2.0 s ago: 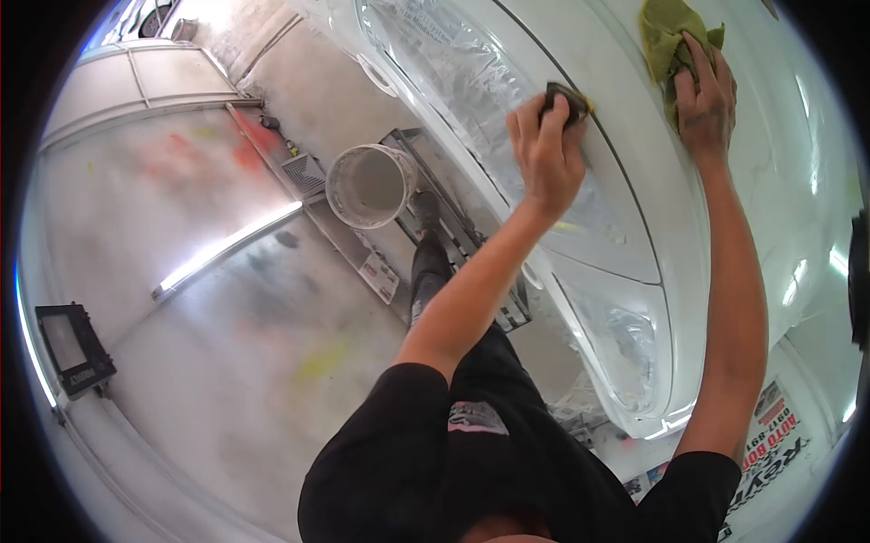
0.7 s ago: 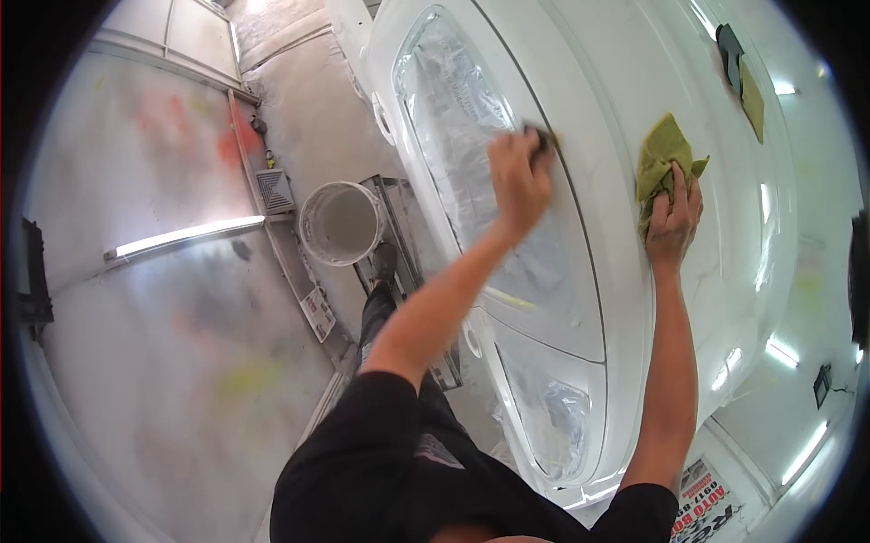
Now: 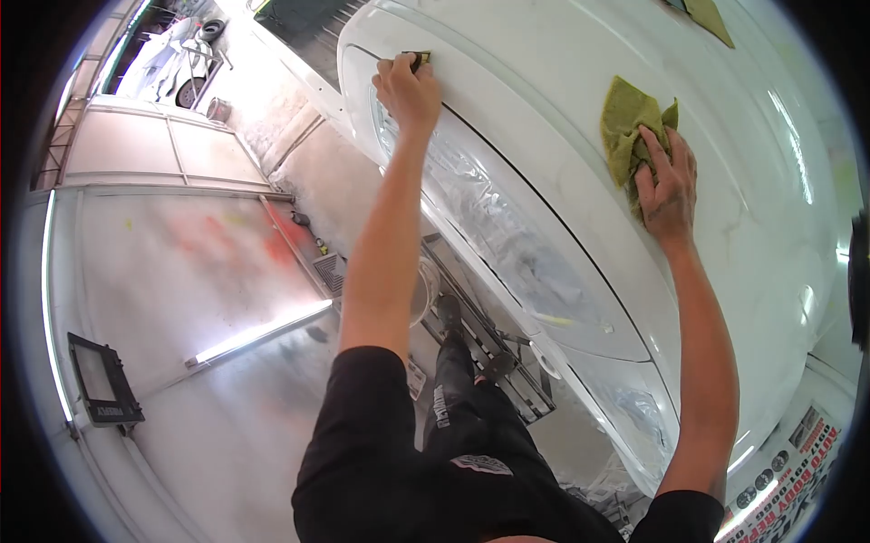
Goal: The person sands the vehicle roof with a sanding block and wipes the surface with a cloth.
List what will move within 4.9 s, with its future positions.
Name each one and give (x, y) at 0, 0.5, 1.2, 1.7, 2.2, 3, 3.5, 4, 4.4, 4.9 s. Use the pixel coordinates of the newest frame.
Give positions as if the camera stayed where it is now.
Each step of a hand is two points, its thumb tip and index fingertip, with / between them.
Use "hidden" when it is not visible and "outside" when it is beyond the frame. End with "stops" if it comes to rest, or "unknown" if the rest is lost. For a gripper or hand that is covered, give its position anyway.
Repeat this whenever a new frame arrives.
dark sanding block: (415, 61) (381, 18) (387, 26) (359, 15) (341, 31) (376, 66) (352, 52) (370, 66) (390, 80) (364, 70)
green cloth: (635, 136) (636, 129) (623, 79) (619, 80) stops
left hand: (434, 71)/(423, 63) (388, 22)/(384, 20) (386, 30)/(386, 20) (369, 24)/(366, 16) (352, 35)/(347, 35) (374, 60)/(369, 59) (361, 60)/(356, 51) (375, 69)/(367, 63) (386, 82)/(378, 79) (374, 74)/(367, 72)
right hand: (648, 166)/(645, 130) (642, 161)/(645, 127) (618, 101)/(629, 74) (617, 98)/(629, 73) stops

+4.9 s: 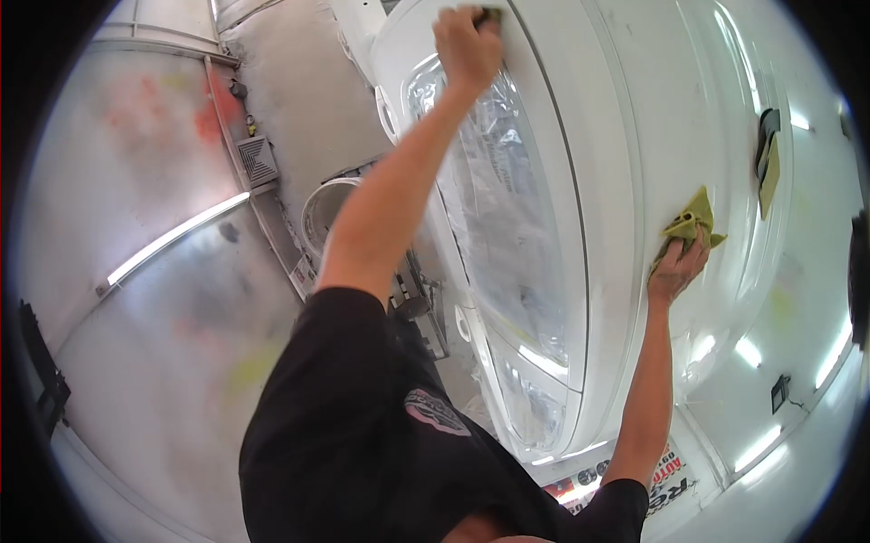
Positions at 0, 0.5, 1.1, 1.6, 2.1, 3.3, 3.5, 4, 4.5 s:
dark sanding block: (488, 20) (527, 66) (573, 270) (574, 328) (571, 368) (578, 344) (579, 368) (594, 368) (597, 316)
green cloth: (691, 225) (691, 227) (655, 330) (654, 333) (645, 342) (654, 335) (654, 335) (666, 341) (669, 336)
left hand: (498, 35)/(489, 25) (531, 85)/(533, 67) (573, 279)/(576, 268) (568, 325)/(571, 320) (567, 365)/(573, 361) (574, 349)/(581, 344) (571, 371)/(583, 366) (593, 375)/(608, 371) (598, 311)/(621, 305)
right hand: (680, 236)/(699, 223) (679, 239)/(697, 226) (641, 349)/(655, 336) (642, 347)/(657, 336) (642, 350)/(658, 338) (642, 348)/(658, 337) (643, 349)/(659, 338) (656, 354)/(672, 344) (654, 355)/(671, 341)

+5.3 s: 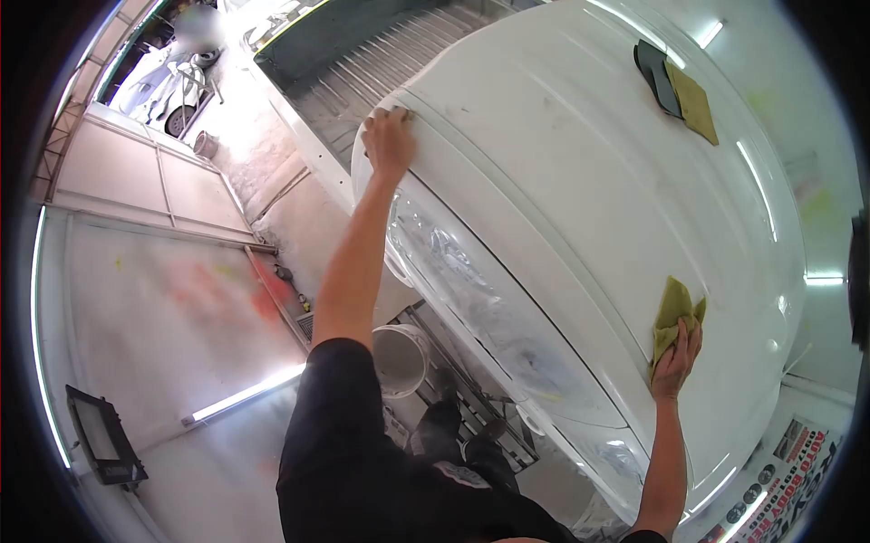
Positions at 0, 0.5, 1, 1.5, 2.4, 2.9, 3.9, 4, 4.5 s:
dark sanding block: (405, 117) (514, 230) (620, 351) (623, 359) (633, 416) (646, 432) (616, 406) (617, 416) (640, 416)
green cloth: (677, 315) (676, 318) (682, 355) (694, 384) (674, 410) (671, 422) (696, 406) (690, 365) (680, 378)
left hand: (409, 132)/(415, 118) (504, 245)/(521, 225) (600, 362)/(620, 353) (613, 361)/(622, 352) (625, 421)/(641, 427) (637, 447)/(649, 450) (603, 415)/(621, 407) (610, 423)/(626, 413) (650, 405)/(640, 372)
right hand: (676, 348)/(682, 319) (676, 348)/(682, 321) (687, 380)/(689, 359) (693, 408)/(700, 390) (688, 415)/(700, 400) (681, 435)/(691, 425) (686, 414)/(702, 405) (673, 374)/(692, 361) (638, 434)/(657, 416)

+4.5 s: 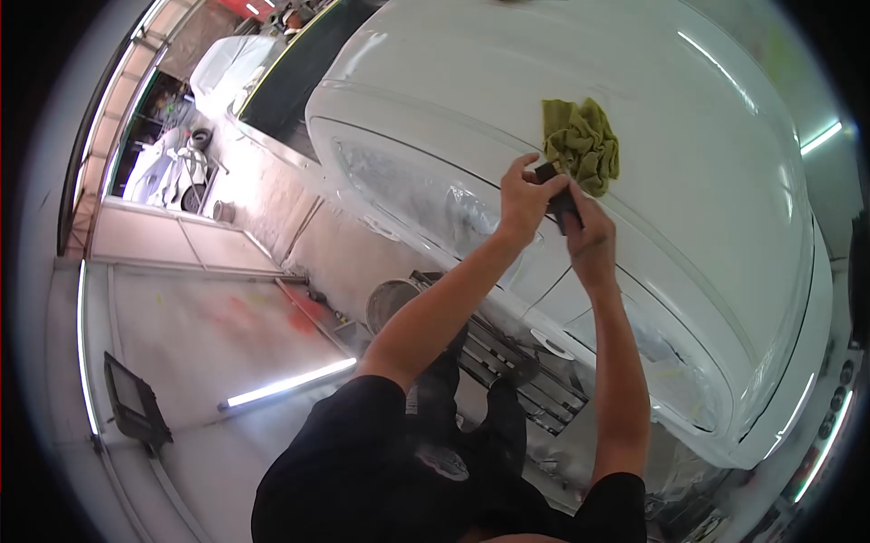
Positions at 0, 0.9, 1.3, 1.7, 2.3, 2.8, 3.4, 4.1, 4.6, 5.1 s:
dark sanding block: (559, 197) (663, 158) (449, 86) (418, 89) (425, 83) (439, 74) (387, 57) (349, 60) (343, 67) (346, 70)
green cloth: (580, 143) (571, 132) (393, 78) (403, 39) (347, 85) (348, 86) (347, 86) (340, 87) stops
left hand: (560, 179)/(538, 160) (588, 157)/(585, 137) (392, 80)/(387, 77) (393, 38)/(390, 43) (349, 82)/(341, 80) (350, 82)/(342, 79) (348, 84)/(339, 79) (342, 86)/(331, 80) stops
right hand: (568, 218)/(567, 180) (653, 168)/(661, 147) (457, 95)/(447, 82) (418, 93)/(406, 84) (433, 84)/(415, 75) (442, 74)/(428, 65) (395, 58)/(381, 55) (362, 63)/(351, 61) (353, 70)/(345, 69) (353, 75)/(343, 72)

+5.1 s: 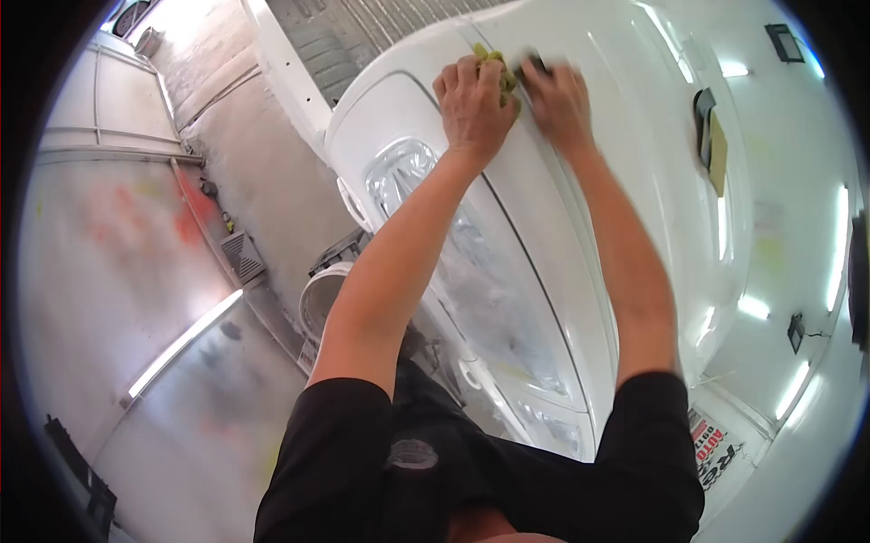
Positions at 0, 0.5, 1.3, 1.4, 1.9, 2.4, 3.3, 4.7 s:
dark sanding block: (533, 68) (542, 88) (494, 18) (532, 72) (550, 102) (601, 137) (644, 312) (644, 310)
green cloth: (493, 73) (483, 66) (482, 62) (484, 65) (485, 68) (481, 70) (645, 222) (601, 173)
left hand: (507, 93)/(502, 68) (495, 85)/(489, 58) (494, 85)/(487, 57) (494, 85)/(487, 57) (493, 85)/(489, 58) (493, 80)/(494, 57) (549, 32)/outside (593, 170)/(600, 145)
right hand: (535, 86)/(526, 64) (540, 100)/(529, 79) (503, 42)/(496, 29) (528, 83)/(518, 63) (544, 106)/(531, 84) (596, 152)/(596, 128) (633, 318)/(647, 305) (635, 317)/(647, 303)

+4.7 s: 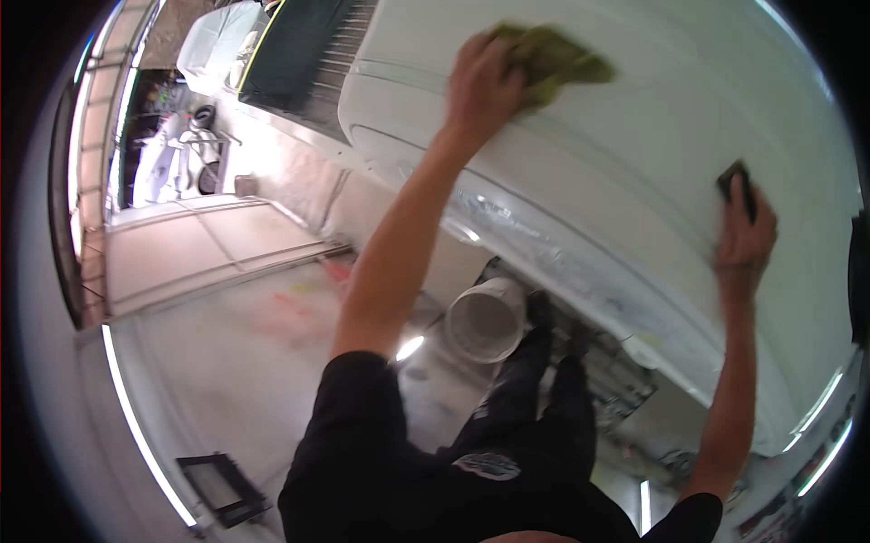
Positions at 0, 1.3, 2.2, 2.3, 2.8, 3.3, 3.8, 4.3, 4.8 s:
dark sanding block: (737, 189) (501, 50) (449, 29) (463, 36) (434, 23) (423, 17) outside outside outside
green cloth: (544, 64) (380, 78) stops
left hand: (518, 69)/(508, 43) (385, 71)/(379, 54) (385, 71)/(376, 58) (385, 72)/(377, 59) (386, 73)/(376, 61) (384, 72)/(373, 60) (383, 73)/(372, 61) (386, 75)/(374, 64) (379, 74)/(368, 63)
right hand: (732, 206)/(733, 176) (509, 49)/(476, 40) (456, 24)/(427, 21) (467, 25)/(437, 23) (440, 18)/(416, 17) (439, 17)/(415, 18) (429, 1)/(410, 2) outside (416, 2)/(397, 2)

